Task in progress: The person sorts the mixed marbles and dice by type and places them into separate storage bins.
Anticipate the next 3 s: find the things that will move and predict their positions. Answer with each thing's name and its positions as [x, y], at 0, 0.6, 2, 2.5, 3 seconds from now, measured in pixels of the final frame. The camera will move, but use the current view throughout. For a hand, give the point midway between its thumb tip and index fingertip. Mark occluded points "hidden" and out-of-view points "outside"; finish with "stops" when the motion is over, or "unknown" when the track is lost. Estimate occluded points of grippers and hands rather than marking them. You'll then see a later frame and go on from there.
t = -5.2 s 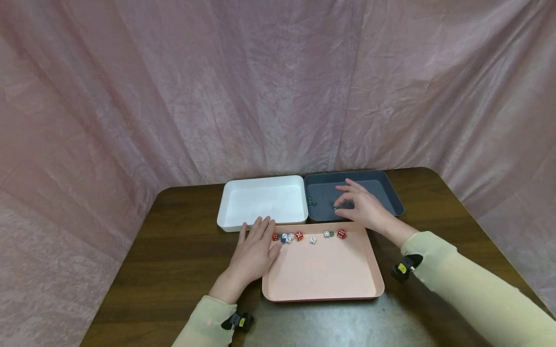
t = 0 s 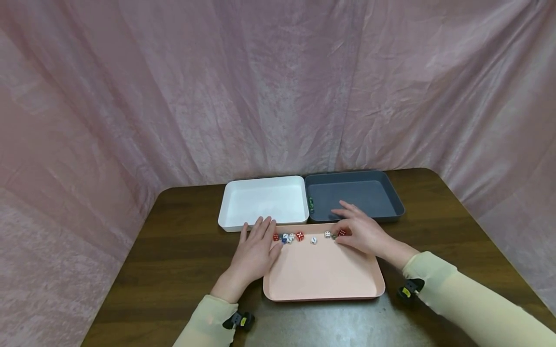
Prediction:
small green die: [334, 236] [335, 237] [335, 230] [335, 218] hidden
right hand: [331, 237] [332, 238] [333, 227] [333, 219] unknown

